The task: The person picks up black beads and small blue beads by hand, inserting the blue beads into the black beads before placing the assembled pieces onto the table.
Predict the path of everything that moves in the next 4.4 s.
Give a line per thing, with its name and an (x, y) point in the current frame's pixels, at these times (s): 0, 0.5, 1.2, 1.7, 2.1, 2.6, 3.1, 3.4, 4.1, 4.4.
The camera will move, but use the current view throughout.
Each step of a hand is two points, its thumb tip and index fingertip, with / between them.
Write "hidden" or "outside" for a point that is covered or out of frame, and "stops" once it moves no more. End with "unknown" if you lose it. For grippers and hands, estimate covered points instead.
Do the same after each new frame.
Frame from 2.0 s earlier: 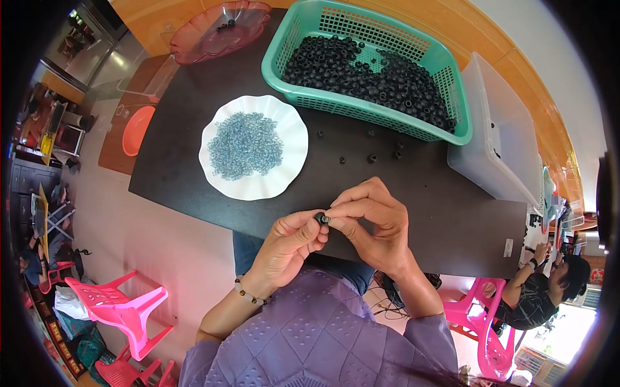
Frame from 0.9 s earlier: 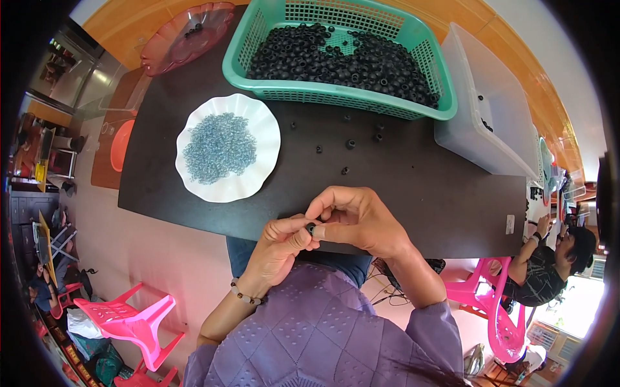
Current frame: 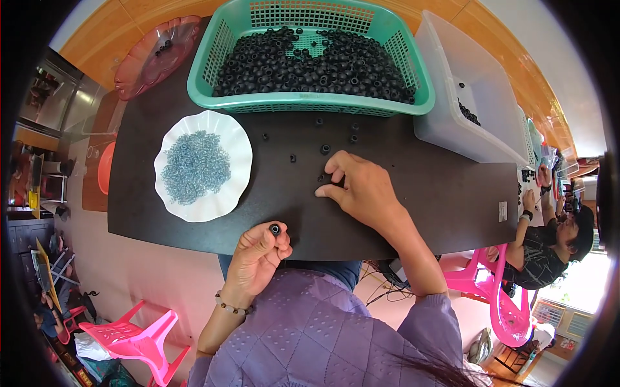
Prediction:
large black hollow bead: (275, 229) (277, 229) (285, 226) (295, 225) (304, 232) (303, 237) (304, 241) (306, 250) (311, 263) (313, 280)
small black plug: (321, 178) (320, 177) (321, 205) (324, 224) (322, 230) (312, 238) (311, 243) (313, 252) (317, 264) (318, 280)
small blue coil bead: (275, 229) (277, 229) (285, 226) (296, 225) hidden hidden hidden hidden hidden hidden
left hand: (267, 233)/(279, 233) (268, 231)/(286, 226) (275, 228)/(291, 226) (286, 228)/(303, 221) (295, 234)/(306, 229) (296, 243)/(306, 234) (301, 245)/(308, 237) (306, 254)/(311, 244) (310, 266)/(312, 256) (313, 286)/(310, 276)
right hand: (328, 188)/(333, 173) (333, 177)/(327, 169) (326, 203)/(322, 192) (327, 230)/(325, 214) (326, 235)/(327, 221) (317, 245)/(318, 230) (319, 245)/(317, 236) (318, 260)/(310, 238) (325, 277)/(302, 252) (325, 293)/(305, 272)

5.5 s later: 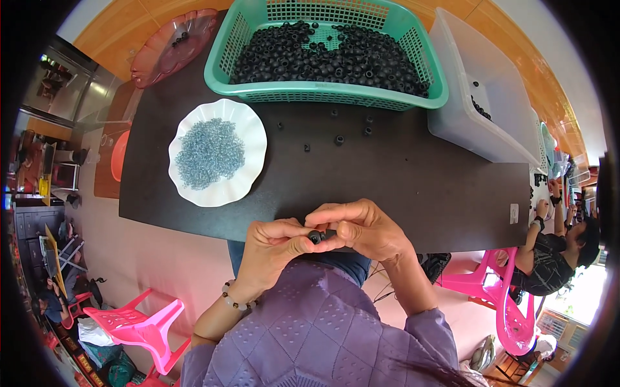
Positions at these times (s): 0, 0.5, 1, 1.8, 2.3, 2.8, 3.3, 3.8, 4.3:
large black hollow bead: (339, 140) (339, 140) (339, 140) (339, 140) (339, 140) (340, 140) (341, 140) (343, 140) (314, 203)
left hand: (311, 243)/(316, 232) (312, 240)/(315, 231) (318, 236)/(321, 234) (299, 217)/(286, 239) (305, 218)/(294, 240) (307, 217)/(296, 239) (309, 217)/(298, 240) (308, 218)/(306, 235) (290, 195)/(317, 204)
right hand: (342, 229)/(314, 218) (335, 220)/(311, 220) (327, 244)/(318, 222) (483, 94)/(486, 89) (349, 116)/(349, 111) (335, 145)/(333, 136) (342, 135)/(339, 125) (346, 148)/(346, 132) (328, 207)/(317, 174)

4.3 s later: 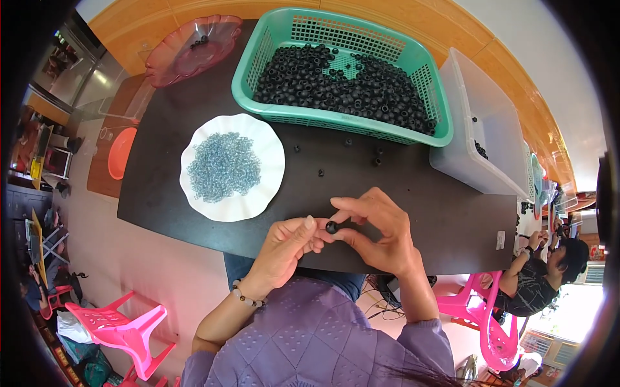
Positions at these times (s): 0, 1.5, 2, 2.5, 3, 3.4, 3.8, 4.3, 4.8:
large black hollow bead: (331, 227) (277, 243) (277, 247) (278, 260) (275, 253) (276, 251) (262, 246) (260, 244) (252, 229)
small blue coil bead: hidden hidden hidden hidden hidden hidden hidden (256, 148) (249, 161)
left hand: (307, 217)/(328, 228) (268, 241)/(283, 233) (266, 244)/(282, 239) (272, 268)/(283, 249) (265, 253)/(284, 245) (266, 249)/(284, 245) (254, 248)/(271, 244) (252, 246)/(268, 242) (246, 233)/(262, 223)
right hand: (342, 231)/(338, 201) (263, 178)/(252, 163) (285, 266)/(263, 244) (289, 271)/(270, 252) (283, 259)/(276, 246) (280, 245)/(275, 226) (271, 139)/(265, 136) (264, 146)/(262, 141) (254, 166)/(251, 158)

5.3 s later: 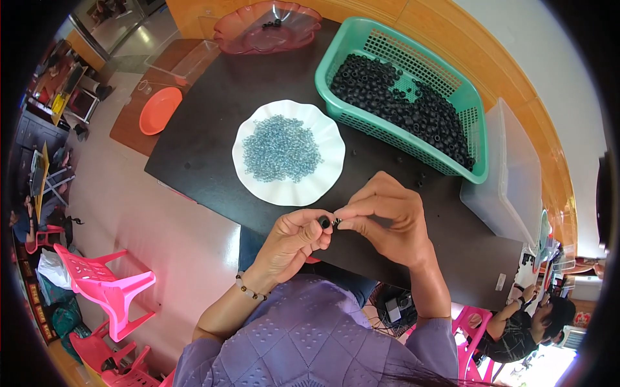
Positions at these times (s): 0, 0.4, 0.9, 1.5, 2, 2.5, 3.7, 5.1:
large black hollow bead: (324, 222) (340, 231) (352, 241) (360, 252) (353, 239) (340, 227) (365, 233) (362, 240)
small black plug: (371, 181) (371, 181) (371, 181) (371, 181) (371, 181) (371, 181) (385, 229) (373, 241)
small blue coil bead: (336, 222) (347, 232) (352, 242) (352, 241) (353, 240) (340, 227) (365, 233) hidden
left hand: (314, 224)/(331, 217) (330, 231)/(342, 224) (339, 241)/(352, 236) (347, 246)/(360, 245) (346, 235)/(356, 237) (334, 227)/(343, 230) (359, 231)/(364, 231) (354, 239)/(362, 234)
right hand: (345, 226)/(343, 214) (363, 234)/(358, 227) (362, 251)/(362, 231) (367, 259)/(370, 245) (395, 231)/(398, 215) (375, 191)/(378, 181) (394, 225)/(386, 225) (380, 242)/(377, 239)

